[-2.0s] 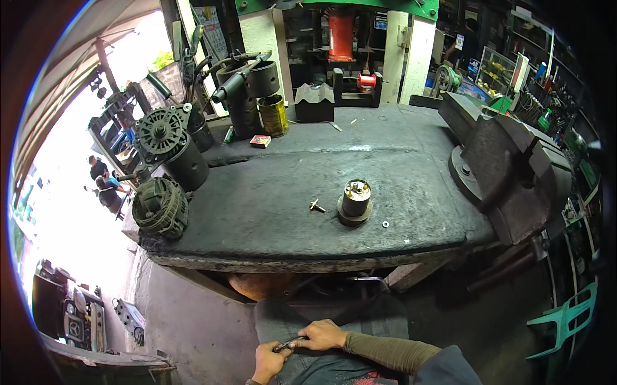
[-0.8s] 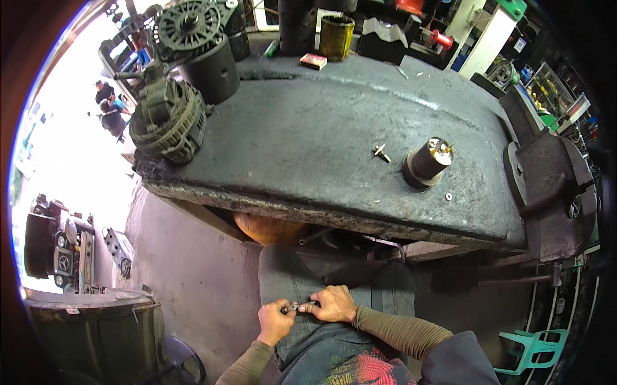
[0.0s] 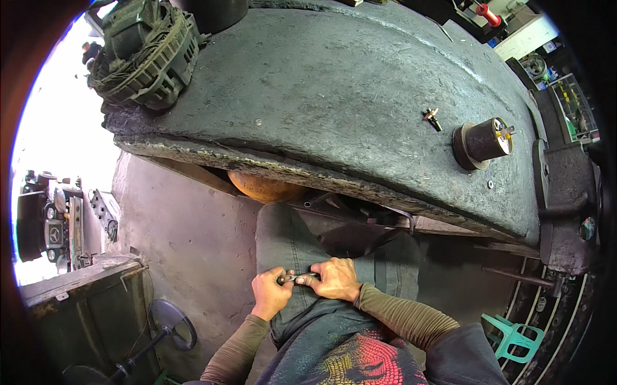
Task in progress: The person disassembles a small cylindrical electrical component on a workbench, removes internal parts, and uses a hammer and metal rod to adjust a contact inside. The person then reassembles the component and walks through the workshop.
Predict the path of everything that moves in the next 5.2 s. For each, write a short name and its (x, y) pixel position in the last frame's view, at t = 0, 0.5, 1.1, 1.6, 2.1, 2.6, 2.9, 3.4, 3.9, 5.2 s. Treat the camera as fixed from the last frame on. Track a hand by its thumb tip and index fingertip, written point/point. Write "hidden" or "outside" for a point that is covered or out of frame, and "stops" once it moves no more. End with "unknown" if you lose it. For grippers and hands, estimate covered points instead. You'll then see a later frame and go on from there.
L-shaped socket wrench: (310, 276) (311, 277) (356, 291) (512, 162) (510, 150) stops
black solenoid cap with copper terminals: (282, 280) (282, 280) (317, 296) (365, 297) (377, 301) (386, 314) (386, 315) (390, 315) (379, 307) (396, 238)
left hand: (288, 278)/(281, 282) (289, 276)/(281, 280) (333, 295)/(325, 285) (333, 267)/(376, 270) (336, 279)/(388, 273) (354, 287)/(392, 285) (352, 288)/(386, 280) (350, 290)/(397, 283) (336, 285)/(384, 297) (405, 248)/(380, 196)
right hand: (296, 280)/(317, 279) (297, 278)/(317, 281) (356, 310)/(382, 298) (529, 210)/(543, 193) (373, 322)/(403, 288) (371, 328)/(396, 293) (374, 331)/(398, 293) (378, 333)/(399, 293) (397, 272)/(413, 245) (395, 270)/(400, 264)

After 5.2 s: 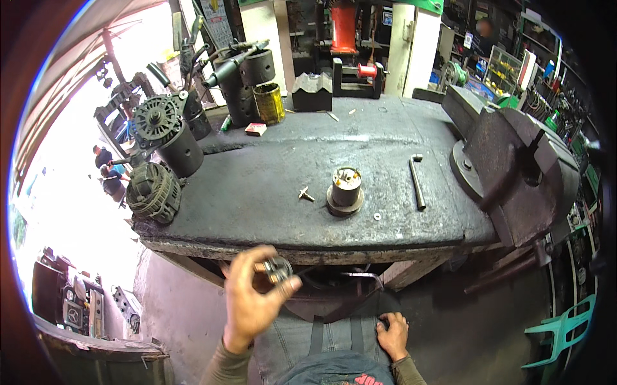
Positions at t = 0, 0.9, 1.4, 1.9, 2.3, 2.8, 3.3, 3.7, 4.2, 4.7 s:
black solenoid cap with copper terminals: (276, 271) hidden hidden hidden (270, 213) stops
cylindrical solenoid body: (345, 190) (345, 190) (345, 190) (345, 190) (345, 190) (345, 190) (344, 187) (342, 188) (344, 247) (346, 286)
left hand: (301, 282)/(272, 253) (301, 200)/(309, 190) (299, 212)/(311, 197) (312, 208)/(315, 189) (294, 242)/(294, 233) (306, 241)/(297, 220) (361, 198)/(340, 168) (360, 201)/(340, 171) (359, 258)/(341, 221) (348, 300)/(344, 262)
right hand: (378, 325)/(381, 319) (365, 314)/(366, 309) (345, 181)/(343, 172) (347, 183)/(345, 176) (344, 188)/(346, 177) (387, 206)/(389, 196) (361, 182)/(359, 172) (355, 174)/(358, 171) (406, 234)/(406, 221) (358, 310)/(357, 286)

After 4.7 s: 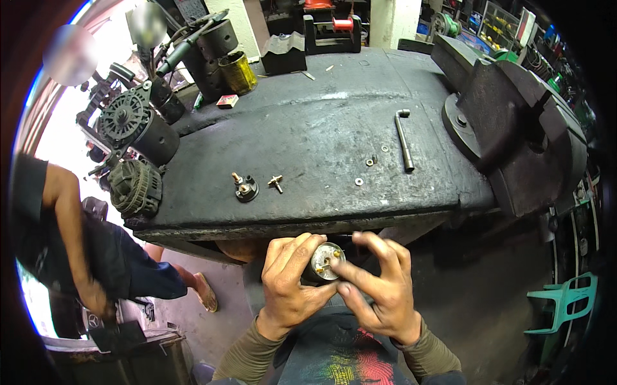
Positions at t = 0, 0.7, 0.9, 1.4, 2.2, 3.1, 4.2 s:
cylindrical solenoid body: (325, 263) (320, 275) (320, 281) (321, 288) (316, 285) (355, 314) (331, 170)
left hand: (332, 274)/(322, 237) (336, 289)/(322, 250) (339, 291)/(323, 255) (343, 298)/(326, 261) (335, 296)/(317, 260) (375, 338)/(363, 283) (330, 165)/(298, 128)
right hand: (340, 287)/(337, 262) (337, 301)/(338, 280) (363, 294)/(363, 274) (369, 274)/(366, 260) (369, 278)/(365, 267) (382, 285)/(381, 281) (405, 309)/(408, 310)

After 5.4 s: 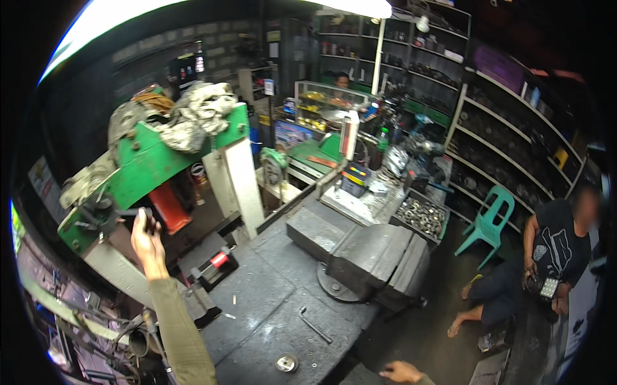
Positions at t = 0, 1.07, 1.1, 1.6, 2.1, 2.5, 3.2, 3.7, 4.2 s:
thin pointed metal blade: (130, 213) (212, 128) (208, 127) (206, 143) (227, 132) (229, 121) (230, 239) (285, 350) hidden
crumpled grey rag: (198, 116) (200, 115) (199, 115) (199, 114) (200, 109) (196, 120) (194, 139) stops
left hand: (139, 211)/(144, 212) (187, 144)/(187, 142) (188, 142)/(188, 140) (194, 138)/(183, 136) (208, 124)/(198, 125) (186, 158)/(177, 158) (196, 229)/(202, 230) (288, 354)/(289, 344) (318, 360)/(317, 358)
right hand: (379, 374)/(384, 368) (223, 139)/(221, 143) (218, 136)/(216, 141) (205, 146)/(205, 145) (235, 137)/(236, 138) (247, 132)/(245, 138) (258, 238)/(255, 243) (303, 346)/(304, 354) (315, 336)/(318, 329)

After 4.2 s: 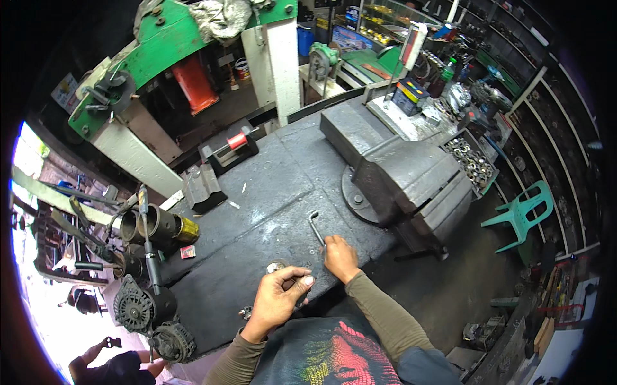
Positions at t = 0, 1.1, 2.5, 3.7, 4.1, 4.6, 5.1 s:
L-shaped socket wrench: (316, 231) (451, 242) (482, 246) (464, 245) (479, 236) (464, 252) (355, 223)
left hand: (310, 279)/(311, 276) (406, 255)/(403, 252) (404, 257)/(402, 256) (403, 256)/(401, 255) (400, 254)/(407, 238) (395, 262)/(403, 251) (333, 282)/(330, 286)
right hand: (320, 249)/(325, 243) (449, 267)/(453, 256) (463, 265)/(469, 250) (457, 264)/(464, 248) (471, 258)/(473, 247) (457, 276)/(456, 266) (374, 252)/(372, 235)

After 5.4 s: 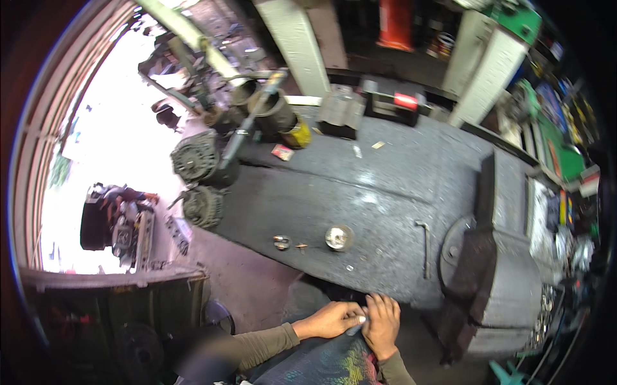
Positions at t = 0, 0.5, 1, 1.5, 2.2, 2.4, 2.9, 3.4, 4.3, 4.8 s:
cylindrical solenoid body: (338, 238) (338, 238) (338, 238) (344, 234) (325, 276) (327, 279) (331, 282) stops
thin pointed metal blade: hidden hidden hidden (363, 303) (330, 302) (332, 300) (333, 300) (324, 299) (331, 296) (331, 302)
left hand: (362, 320)/(361, 316) (321, 317)/(317, 314) (307, 314)/(304, 310) (346, 244)/(337, 204) (338, 284)/(331, 266) (337, 285)/(333, 269) (337, 288)/(335, 273) (336, 290)/(333, 274) (339, 285)/(336, 271) (339, 284)/(336, 271)
right hand: (366, 314)/(369, 296) (363, 323)/(364, 319) (350, 318)/(346, 317) (338, 298)/(336, 292) (324, 295)/(327, 295) (325, 292)/(326, 291) (328, 290)/(328, 293) (322, 295)/(321, 297) (328, 288)/(328, 290) (328, 289)/(325, 290)

